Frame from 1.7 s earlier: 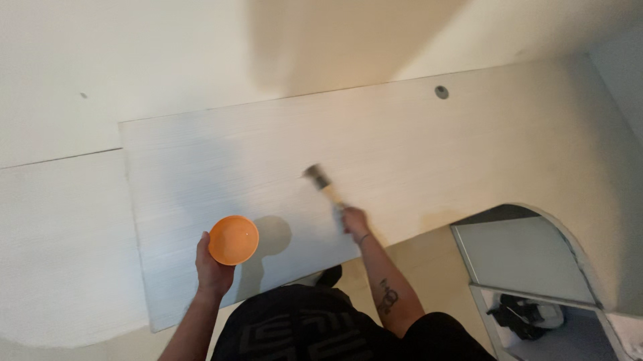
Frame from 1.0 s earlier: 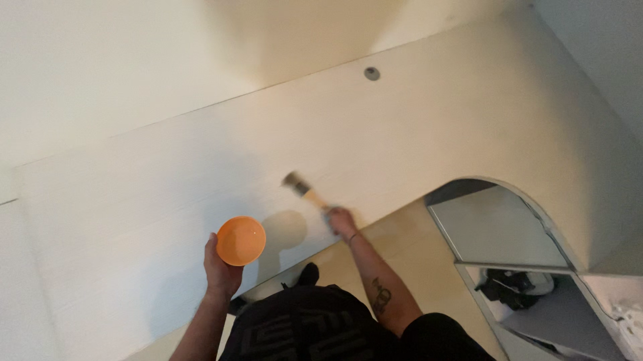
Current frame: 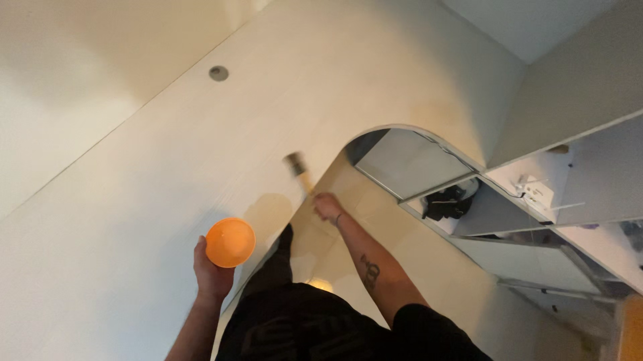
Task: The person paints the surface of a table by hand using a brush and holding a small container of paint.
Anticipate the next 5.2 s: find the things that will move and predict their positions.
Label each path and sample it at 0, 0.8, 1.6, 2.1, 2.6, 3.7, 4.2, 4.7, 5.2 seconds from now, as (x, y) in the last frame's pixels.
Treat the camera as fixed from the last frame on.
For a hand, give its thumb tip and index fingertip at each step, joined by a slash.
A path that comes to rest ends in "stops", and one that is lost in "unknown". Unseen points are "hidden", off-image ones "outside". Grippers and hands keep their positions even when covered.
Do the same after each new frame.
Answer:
small orange paint bowl: (230, 243) (308, 210) (359, 180) (328, 170) (303, 173) (267, 190) (238, 206) (208, 223) (187, 227)
paintbrush with wooden handle: (304, 179) (355, 168) (406, 148) (403, 138) (417, 128) (350, 126) (317, 134) (312, 125) (335, 120)
left hand: (200, 239)/(225, 228) (283, 204)/(301, 195) (337, 171)/(354, 165) (306, 160)/(324, 157) (279, 165)/(298, 160) (238, 191)/(259, 179) (207, 207)/(230, 193) (174, 228)/(198, 211) (151, 234)/(175, 215)
right hand: (311, 198)/(311, 202) (370, 177)/(372, 185) (406, 164)/(407, 173) (409, 157)/(405, 163) (415, 133)/(407, 144) (362, 140)/(359, 144) (334, 147)/(333, 151) (319, 138)/(322, 146) (324, 125)/(323, 137)

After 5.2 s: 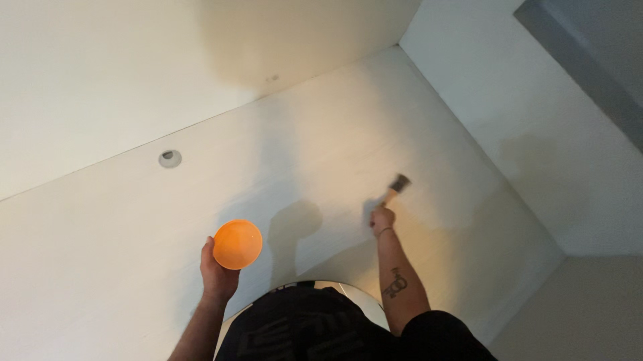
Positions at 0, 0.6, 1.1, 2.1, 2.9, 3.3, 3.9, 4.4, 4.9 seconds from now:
small orange paint bowl: (238, 245) (186, 255) (176, 256) (153, 264) (123, 280) (134, 271) (144, 261) (141, 274) (140, 272)
paintbrush with wooden handle: (391, 196) (338, 165) (301, 139) (242, 150) (281, 140) (213, 148) (290, 135) (193, 188) (312, 149)
left hand: (208, 239)/(233, 230) (153, 257)/(178, 245) (143, 261)/(167, 249) (114, 271)/(141, 252) (78, 293)/(109, 274) (92, 282)/(122, 262) (104, 271)/(132, 252) (98, 286)/(126, 266) (96, 283)/(125, 263)
right hand: (379, 197)/(375, 207) (331, 174)/(326, 181) (296, 149)/(295, 159) (258, 157)/(258, 164) (275, 143)/(273, 152) (204, 165)/(209, 170) (285, 143)/(283, 149) (210, 201)/(211, 204) (299, 155)/(298, 163)

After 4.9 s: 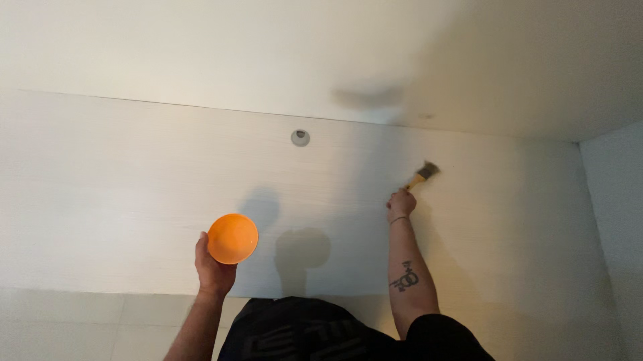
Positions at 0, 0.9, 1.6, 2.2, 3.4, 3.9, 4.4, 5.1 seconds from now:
small orange paint bowl: (232, 239) (188, 265) (169, 307) (178, 319) (152, 265) (132, 263) (133, 262) (152, 257)
paintbrush with wooden handle: (416, 180) (368, 183) (278, 173) (282, 181) (272, 136) (274, 135) (337, 159) (232, 185)
left hand: (200, 235)/(224, 225) (151, 271)/(176, 253) (132, 324)/(150, 303) (143, 337)/(161, 312) (112, 284)/(133, 260) (92, 282)/(115, 258) (91, 275)/(118, 251) (112, 265)/(138, 244)
right hand: (400, 181)/(395, 189) (355, 187)/(352, 191) (280, 186)/(281, 191) (276, 199)/(279, 201) (269, 151)/(266, 155) (267, 149)/(265, 150) (311, 166)/(307, 169) (247, 201)/(249, 206)

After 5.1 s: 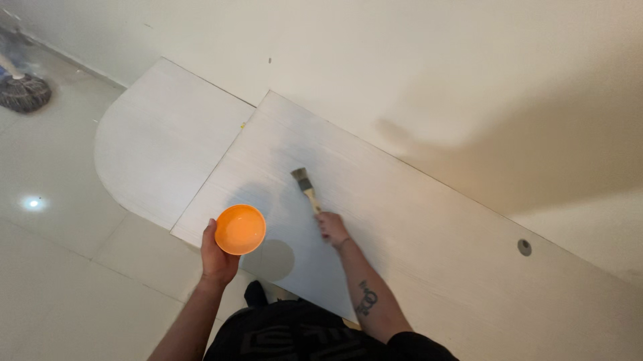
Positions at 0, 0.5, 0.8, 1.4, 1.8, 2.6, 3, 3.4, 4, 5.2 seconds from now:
small orange paint bowl: (240, 230) (247, 234) (249, 237) (246, 237) (265, 228) (288, 233) (287, 229) (306, 227) (319, 224) (312, 223)
paintbrush with wooden handle: (310, 195) (381, 196) (293, 231) (335, 202) (338, 218) (360, 206) (401, 217) (381, 211) (358, 210) (449, 230)
left hand: (211, 222)/(234, 213) (218, 227)/(242, 217) (219, 232)/(242, 222) (217, 231)/(239, 221) (238, 219)/(260, 214) (264, 222)/(284, 218) (263, 216)/(283, 214) (283, 212)/(304, 211) (299, 206)/(317, 208) (293, 205)/(313, 208)
right hand: (317, 214)/(318, 219) (384, 208)/(378, 211) (311, 237)/(312, 243) (343, 223)/(342, 226) (352, 232)/(351, 238) (366, 225)/(366, 232) (387, 223)/(385, 225) (383, 230)/(379, 235) (359, 229)/(355, 230) (440, 236)/(434, 239)

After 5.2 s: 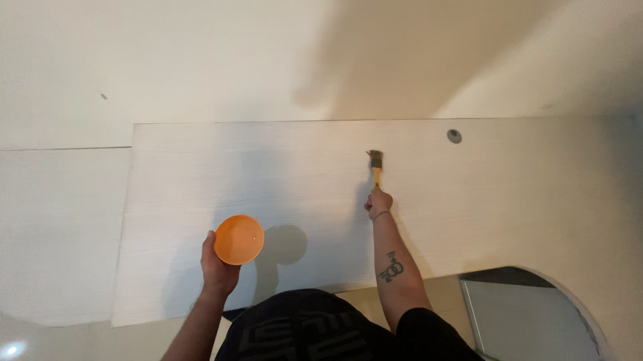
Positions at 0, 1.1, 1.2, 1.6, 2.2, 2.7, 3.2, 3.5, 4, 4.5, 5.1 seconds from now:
small orange paint bowl: (239, 240) (260, 233) (263, 232) (248, 237) (242, 240) (248, 243) (248, 248) (249, 248) (245, 254) (247, 250) (262, 243)
paintbrush with wooden handle: (376, 174) (305, 193) (302, 198) (397, 186) (388, 192) (289, 216) (377, 204) (300, 221) (367, 211) (347, 204) (298, 220)
left hand: (209, 235)/(233, 226) (232, 224)/(255, 217) (234, 224)/(258, 217) (220, 232)/(243, 223) (212, 234)/(236, 226) (219, 236)/(243, 228) (219, 242)/(242, 233) (220, 242)/(243, 233) (216, 250)/(237, 241) (216, 246)/(239, 237) (234, 237)/(257, 229)
right hand: (371, 184)/(367, 189) (312, 214)/(311, 220) (315, 216)/(312, 221) (385, 194)/(381, 198) (387, 203)/(379, 212) (305, 230)/(302, 237) (367, 215)/(367, 220) (312, 239)/(310, 246) (356, 219)/(352, 227) (357, 217)/(353, 225) (312, 235)/(311, 240)

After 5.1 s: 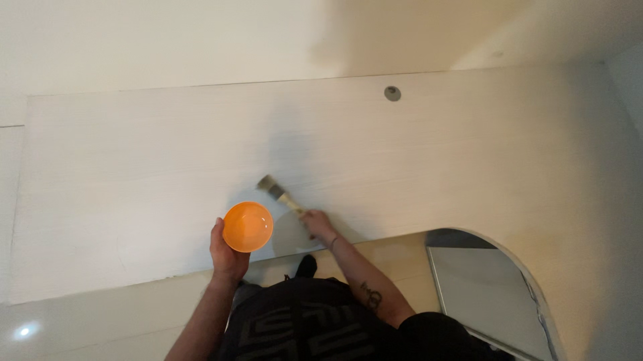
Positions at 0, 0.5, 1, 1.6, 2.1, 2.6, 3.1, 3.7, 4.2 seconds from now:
small orange paint bowl: (247, 227) (235, 237) (241, 233) (245, 232) (243, 237) (228, 234) stops
paintbrush with wooden handle: (287, 201) (365, 185) (331, 185) (311, 202) (377, 191) (361, 172) (291, 176) (326, 154) (363, 152)
left hand: (217, 220)/(242, 212) (204, 233)/(228, 223) (211, 227)/(235, 220) (215, 228)/(238, 219) (212, 234)/(234, 224) (196, 230)/(220, 220) (202, 234)/(225, 224) (195, 234)/(221, 223) (199, 229)/(224, 220)
right hand: (302, 215)/(301, 220) (352, 195)/(349, 200) (337, 202)/(335, 208) (323, 221)/(320, 226) (367, 203)/(365, 207) (361, 180)/(358, 190) (302, 192)/(297, 201) (333, 173)/(327, 179) (364, 164)/(357, 168)

